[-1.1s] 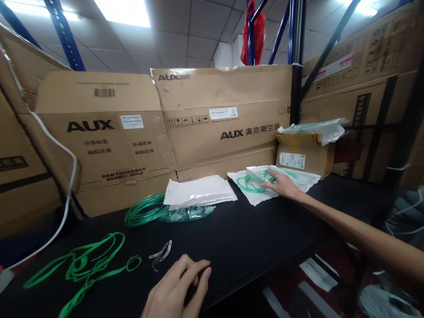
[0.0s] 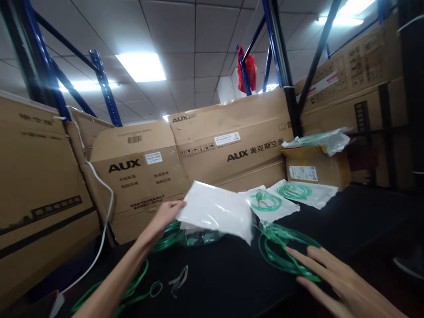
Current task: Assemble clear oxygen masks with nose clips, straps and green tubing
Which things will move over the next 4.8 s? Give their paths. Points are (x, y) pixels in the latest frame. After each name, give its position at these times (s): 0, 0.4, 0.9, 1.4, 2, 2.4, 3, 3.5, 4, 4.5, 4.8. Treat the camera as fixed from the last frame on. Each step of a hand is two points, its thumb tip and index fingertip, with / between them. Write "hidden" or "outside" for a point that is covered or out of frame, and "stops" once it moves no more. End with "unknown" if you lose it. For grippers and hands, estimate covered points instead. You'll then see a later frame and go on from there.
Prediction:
clear green oxygen mask: (273, 235) (266, 235) (260, 239) (255, 259) (257, 290) (259, 302) (261, 311) (272, 245) (267, 246) (230, 245) (250, 268)
coiled green tubing: (290, 252) (272, 258) (255, 265) (235, 275) (230, 285) (227, 293) (228, 292) (223, 275) (161, 203) (164, 237) (164, 237)
green elastic strap: (275, 240) (259, 259) (242, 242) (227, 251) (225, 262) (226, 270) (239, 275) (269, 230) (269, 229) (217, 232) (224, 258)
left hand: (191, 205)/(189, 205) (187, 210)/(184, 208) (249, 268)/(247, 265) (227, 305)/(237, 299) outside/(246, 302) outside outside (212, 289)/(217, 304) (161, 208)/(160, 207) (210, 268)/(216, 274) (222, 279)/(225, 283)
right hand: (307, 288)/(291, 250) (273, 287)/(250, 254) (266, 242)/(253, 237) (279, 289)/(255, 284) (265, 308)/(240, 290) outside/(243, 307) outside/(252, 305) (278, 255)/(267, 243) (265, 254)/(257, 242) (240, 255)/(225, 243) (260, 277)/(241, 265)

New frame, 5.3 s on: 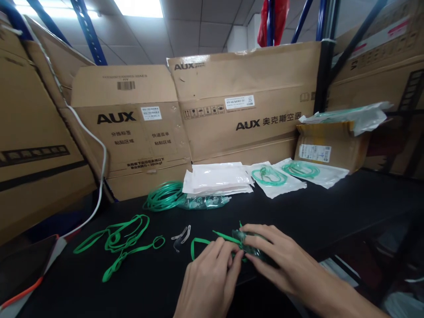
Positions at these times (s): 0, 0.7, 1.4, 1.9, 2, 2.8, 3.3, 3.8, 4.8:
clear green oxygen mask: (247, 244) (251, 233) (248, 247) (271, 205) (270, 212) (259, 215) (244, 242) (240, 261) (241, 242)
green elastic strap: (212, 242) (225, 232) (219, 233) (235, 248) (233, 246) (126, 223) (106, 243) stops
metal nose clip: hidden hidden hidden hidden hidden hidden (240, 242) (245, 268) (237, 245)
left hand: (236, 253)/(238, 263) (241, 255)/(246, 242) (237, 254)/(247, 265) (237, 255)/(245, 266) (236, 254)/(245, 266) (123, 216)/(128, 217) (236, 254)/(237, 230) (218, 244)/(224, 228) (232, 262)/(248, 249)
right hand: (254, 254)/(240, 250) (256, 247)/(244, 229) (260, 266)/(242, 241) (285, 215)/(278, 204) (274, 216)/(265, 197) (264, 222)/(253, 206) (251, 250)/(235, 226) (258, 290)/(230, 250) (247, 255)/(235, 237)

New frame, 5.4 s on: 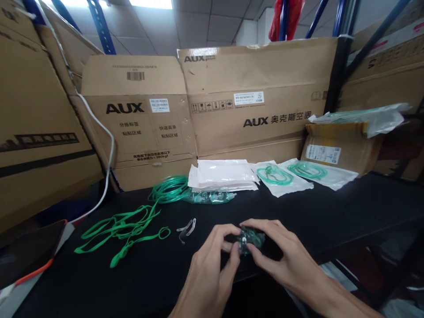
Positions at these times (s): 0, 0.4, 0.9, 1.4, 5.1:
white and clear plastic pouch: (280, 178) (280, 178) (280, 178) (280, 178) (322, 169)
clear green oxygen mask: (274, 173) (274, 173) (274, 173) (274, 173) (322, 168)
coiled green tubing: (274, 176) (274, 176) (274, 176) (274, 176) (315, 167)
left hand: (234, 245)/(243, 238) (238, 251)/(249, 250) (238, 249)/(248, 254) (234, 251)/(242, 255) (256, 162)/(247, 177)
right hand: (253, 242)/(243, 227) (252, 239)/(241, 231) (252, 245)/(234, 235) (254, 243)/(237, 227) (329, 189)/(318, 185)

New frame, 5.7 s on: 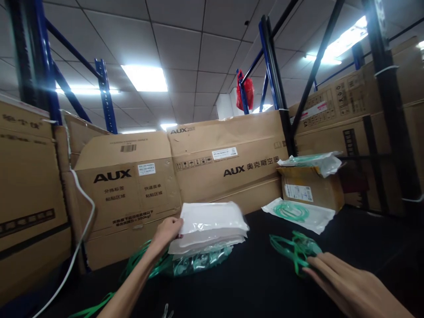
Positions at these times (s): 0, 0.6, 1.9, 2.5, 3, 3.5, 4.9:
white and clear plastic pouch: (212, 221) (210, 225) (207, 233) stops
clear green oxygen mask: (305, 246) (296, 254) hidden hidden (275, 280) outside outside
coiled green tubing: (295, 249) (282, 268) hidden (226, 295) (149, 258) stops
green elastic strap: (293, 249) (276, 257) hidden hidden (266, 266) outside outside
left hand: (189, 223)/(185, 221) (204, 232)/(202, 225) unknown
right hand: (311, 277)/(297, 269) (296, 244)/(287, 245) unknown

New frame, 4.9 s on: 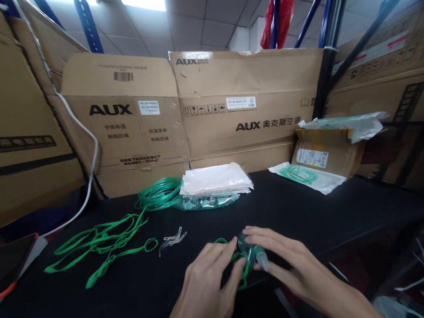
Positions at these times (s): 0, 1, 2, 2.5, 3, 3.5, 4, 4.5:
clear green oxygen mask: (253, 251) (269, 238) (249, 230) (248, 226) (222, 247) (228, 241) (230, 246) (235, 248)
green elastic strap: (238, 263) (232, 270) (80, 254) stops
metal nose clip: hidden hidden (255, 219) (238, 225) (216, 234) (222, 242) (222, 253) (226, 253)
left hand: (236, 259)/(244, 243) (224, 251)/(236, 259) (213, 217)/(214, 205) (253, 230)/(248, 210) (226, 240)/(229, 252) (221, 252)/(229, 249) (220, 260)/(228, 261) (222, 254)/(225, 254)
right hand: (261, 265)/(243, 244) (277, 245)/(261, 228) unknown

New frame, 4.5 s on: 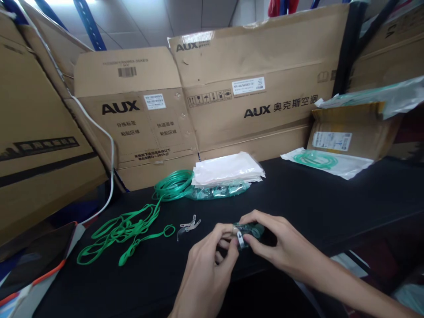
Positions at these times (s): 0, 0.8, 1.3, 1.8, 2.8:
clear green oxygen mask: (248, 233) (247, 232) (245, 236) (243, 235) (273, 212)
metal nose clip: (239, 238) (240, 232) (237, 233) (238, 232) (195, 223)
left hand: (235, 239)/(238, 239) (234, 241)/(242, 245) (236, 243)/(242, 244) (237, 240)/(242, 243) (192, 229)/(195, 236)
right hand: (244, 237)/(237, 231) (244, 233)/(229, 227) (245, 238)/(231, 237) (248, 238)/(232, 232) (269, 219)/(262, 205)

